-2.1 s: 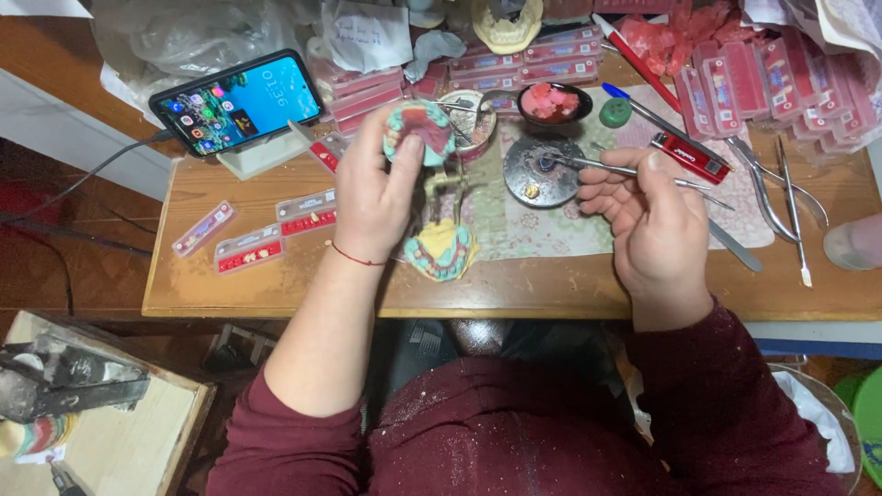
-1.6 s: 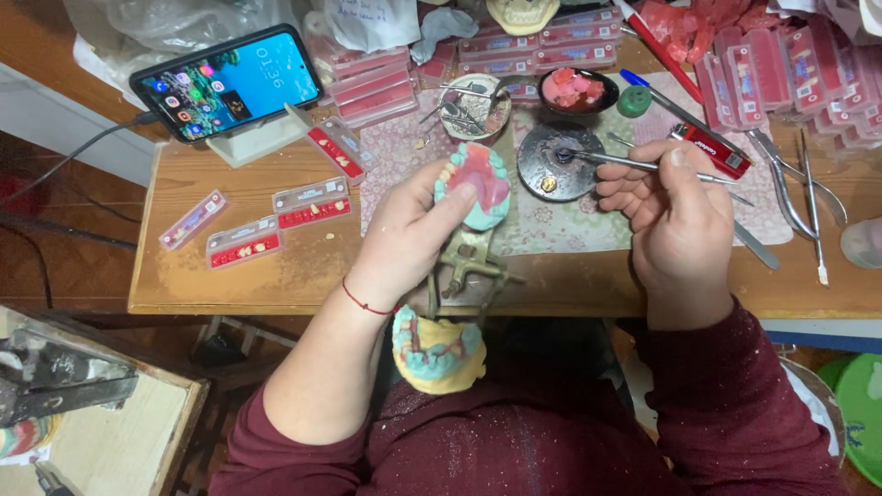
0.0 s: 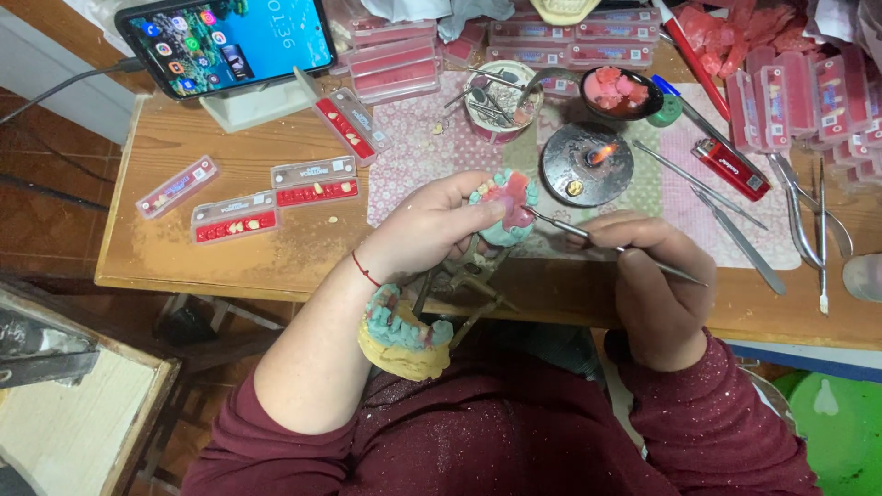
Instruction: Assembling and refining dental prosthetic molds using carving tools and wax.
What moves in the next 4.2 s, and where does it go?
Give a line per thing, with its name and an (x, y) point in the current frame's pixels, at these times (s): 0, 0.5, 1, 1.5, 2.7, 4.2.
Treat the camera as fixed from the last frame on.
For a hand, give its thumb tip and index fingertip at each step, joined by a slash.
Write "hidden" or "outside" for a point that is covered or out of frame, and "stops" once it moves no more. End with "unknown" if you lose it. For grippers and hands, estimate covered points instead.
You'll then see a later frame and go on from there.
double-ended metal wax carver: (616, 247) (628, 253) (714, 179) (762, 165) (623, 260) (780, 141)
right hand: (633, 251)/(605, 248) (641, 257)/(612, 253) (717, 180)/(686, 174) (753, 150)/(716, 150) (626, 267)/(606, 255) (778, 136)/(748, 131)

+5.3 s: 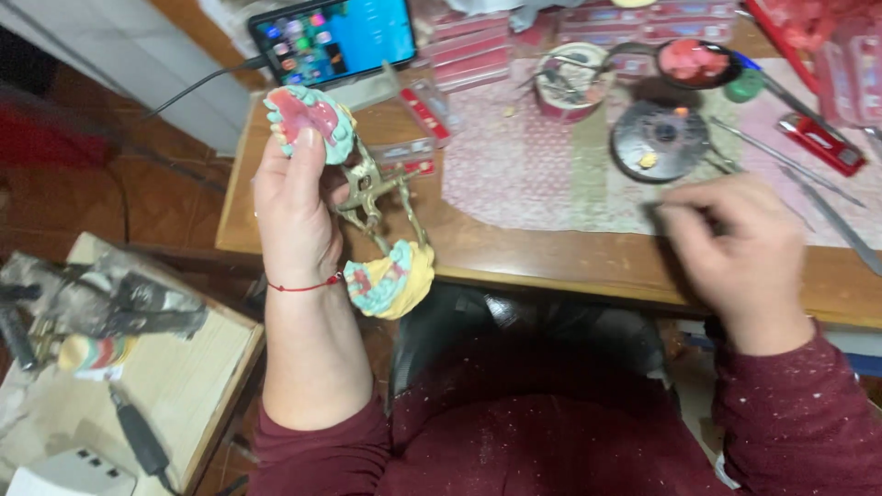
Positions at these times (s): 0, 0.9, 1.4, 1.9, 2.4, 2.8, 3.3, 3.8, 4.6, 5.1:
brass articulator with teal and yellow dental casts: (361, 200) (345, 207) (495, 199) (498, 189) (480, 184) (484, 187) (478, 174) (475, 173) (519, 200) (530, 207)
small ivory artificial tooth: hidden hidden (544, 156) (522, 145) (513, 146) (506, 148) (497, 149) (492, 149) (487, 148) hidden
left hand: (307, 129)/(320, 118) (279, 161)/(286, 143) (442, 164)/(429, 136) (487, 179)/(462, 144) (494, 190)/(464, 152) (502, 191)/(471, 154) (485, 174)/(460, 139) (485, 172)/(462, 140) (481, 171)/(457, 140) (505, 155)/(493, 105)
right hand: (675, 202)/(678, 197) (424, 200)/(433, 196) (559, 152)/(559, 135) (522, 157)/(522, 131) (508, 181)/(511, 151) (516, 180)/(516, 153) (518, 155)/(509, 139) (512, 147)/(508, 147) (566, 165)/(553, 118) (555, 303)/(585, 195)

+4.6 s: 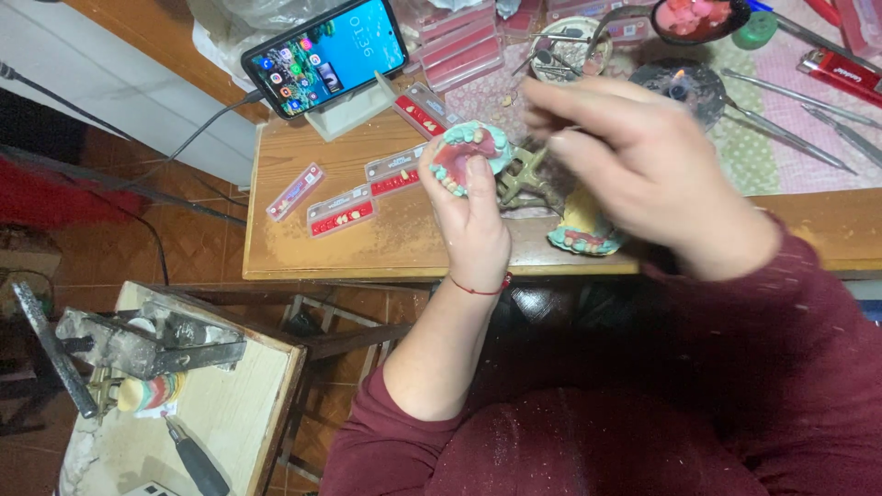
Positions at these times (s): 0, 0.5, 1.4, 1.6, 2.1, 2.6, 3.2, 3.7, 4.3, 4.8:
brass articulator with teal and yellow dental casts: (521, 182) (532, 188) (610, 203) (610, 201) (607, 200) (606, 199) (607, 202) (606, 202) (601, 204) (564, 190)
left hand: (476, 160)/(447, 133) (494, 141)/(474, 90) (621, 251)/(610, 161) (619, 255)/(610, 160) (619, 247)/(602, 160) (617, 247)/(602, 159) (615, 248)/(598, 160) (626, 249)/(604, 168) (597, 266)/(589, 161) (580, 257)/(539, 157)
right hand: (557, 139)/(534, 93) (576, 283)/(588, 165) (594, 278)/(623, 152) (591, 282)/(626, 153) (590, 277)/(647, 187) (595, 275)/(637, 185) (594, 271)/(643, 179) (581, 277)/(661, 220) (578, 280)/(649, 244) (652, 256)/(732, 200)

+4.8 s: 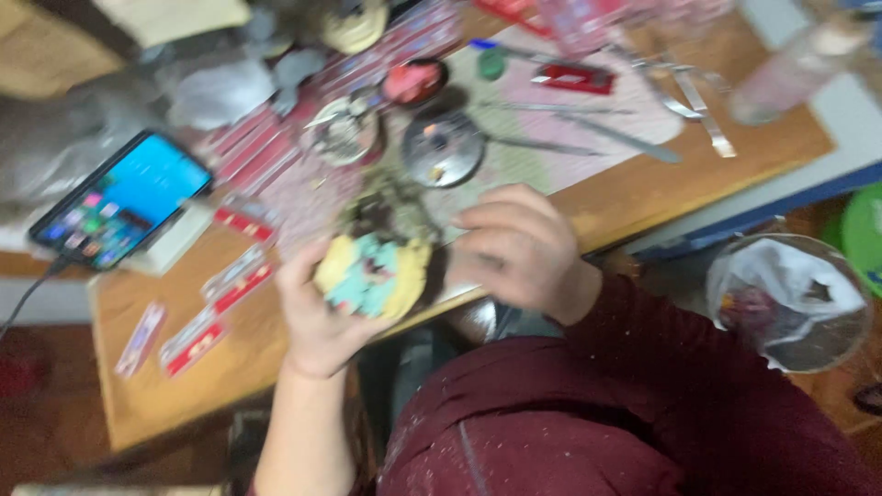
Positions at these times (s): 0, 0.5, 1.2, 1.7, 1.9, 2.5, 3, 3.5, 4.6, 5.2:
brass articulator with teal and yellow dental casts: (375, 259) (344, 245) (329, 242) (339, 238) (341, 236) (342, 237) (350, 239) (347, 244) stops
double-ended metal wax carver: (546, 145) (529, 137) (504, 127) (521, 85) (516, 75) (534, 87) (513, 114) (437, 217) (419, 283) (408, 287)
small ivory artificial tooth: hidden hidden (336, 247) (342, 242) (346, 242) (347, 243) (357, 244) (354, 250) stops
left hand: (418, 308)/(336, 242) (411, 291)/(282, 243) (408, 293)/(269, 242) (413, 288)/(278, 237) (413, 290)/(283, 235) (414, 288)/(282, 237) (414, 287)/(286, 237) (413, 294)/(285, 245) stops
right hand: (448, 297)/(472, 238) (570, 150)/(546, 149) (524, 99)/(502, 122) (549, 63)/(526, 75) (543, 47)/(523, 70) (565, 48)/(537, 81) (551, 83)/(529, 111) (470, 185)/(458, 206) (446, 276)/(443, 265) (435, 287)/(433, 269)

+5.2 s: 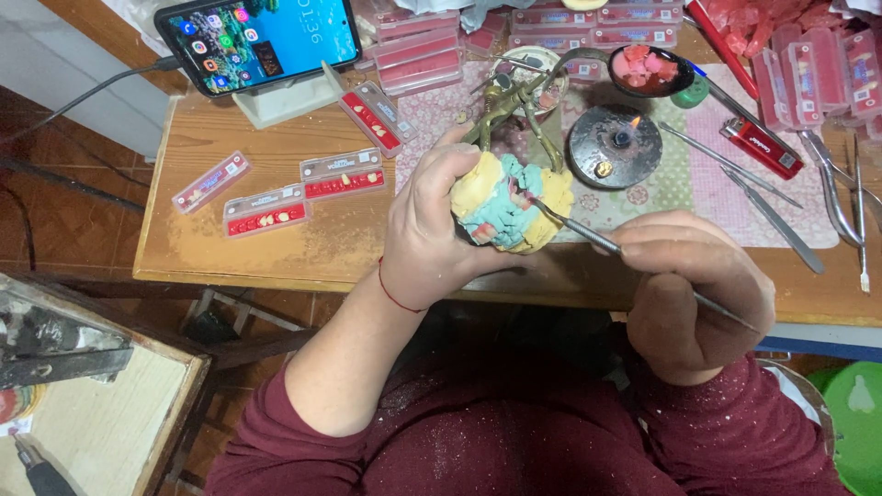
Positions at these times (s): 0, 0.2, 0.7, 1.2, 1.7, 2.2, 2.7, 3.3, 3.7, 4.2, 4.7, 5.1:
brass articulator with teal and yellow dental casts: (511, 186) (511, 187) (512, 188) (515, 188) (512, 188) (500, 201) (468, 219) (496, 232) (504, 238) stops
double-ended metal wax carver: (638, 262) (641, 279) (648, 277) (668, 257) (751, 171) (724, 151) (725, 146) (782, 113) (679, 195) (652, 212) (656, 232) (659, 247)
small ivory artificial tooth: (520, 200) (518, 198) (519, 199) (523, 199) (519, 201) (503, 214) (500, 209) (497, 204) (510, 207) (518, 209) stops
left hand: (534, 260)/(468, 154) (533, 261)/(468, 154) (536, 258)/(471, 153) (538, 259)/(475, 152) (531, 250)/(478, 154) (519, 255)/(456, 158) (432, 271)/(466, 145) (433, 211)/(489, 171) (441, 210)/(499, 183) (456, 209)/(505, 190) stops
right hand: (667, 276)/(643, 255) (652, 286)/(634, 264) (661, 283)/(645, 264) (680, 255)/(676, 247) (807, 156)/(732, 162) (762, 134)/(715, 150) (769, 137)/(723, 153) (819, 88)/(768, 107) (736, 173)/(687, 192) (701, 199)/(661, 211) (691, 228)/(653, 232) (675, 249)/(650, 245)

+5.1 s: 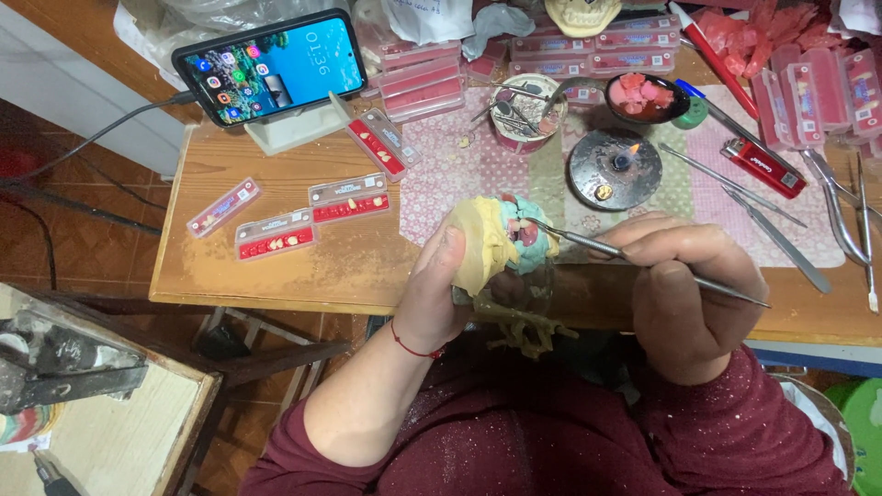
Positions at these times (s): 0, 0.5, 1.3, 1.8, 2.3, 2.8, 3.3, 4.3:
double-ended metal wax carver: (648, 263) (641, 285) (649, 269) (645, 272) (646, 268) (637, 287) (695, 270) (757, 192)
small ivory artificial tooth: (514, 225) (510, 224) (511, 220) (510, 220) (509, 220) (509, 218) (511, 215) (495, 209)
left hand: (454, 227)/(501, 202) (447, 227)/(500, 209) (447, 220)/(503, 208) (449, 218)/(505, 209) (447, 217)/(505, 205) (448, 217)/(504, 202) (447, 216)/(503, 199) (432, 215)/(500, 210)
right hand: (663, 265)/(640, 261) (644, 290)/(623, 263) (662, 268)/(636, 262) (653, 273)/(628, 261) (650, 267)/(628, 255) (629, 292)/(614, 267) (685, 246)/(654, 248) (749, 217)/(746, 185)

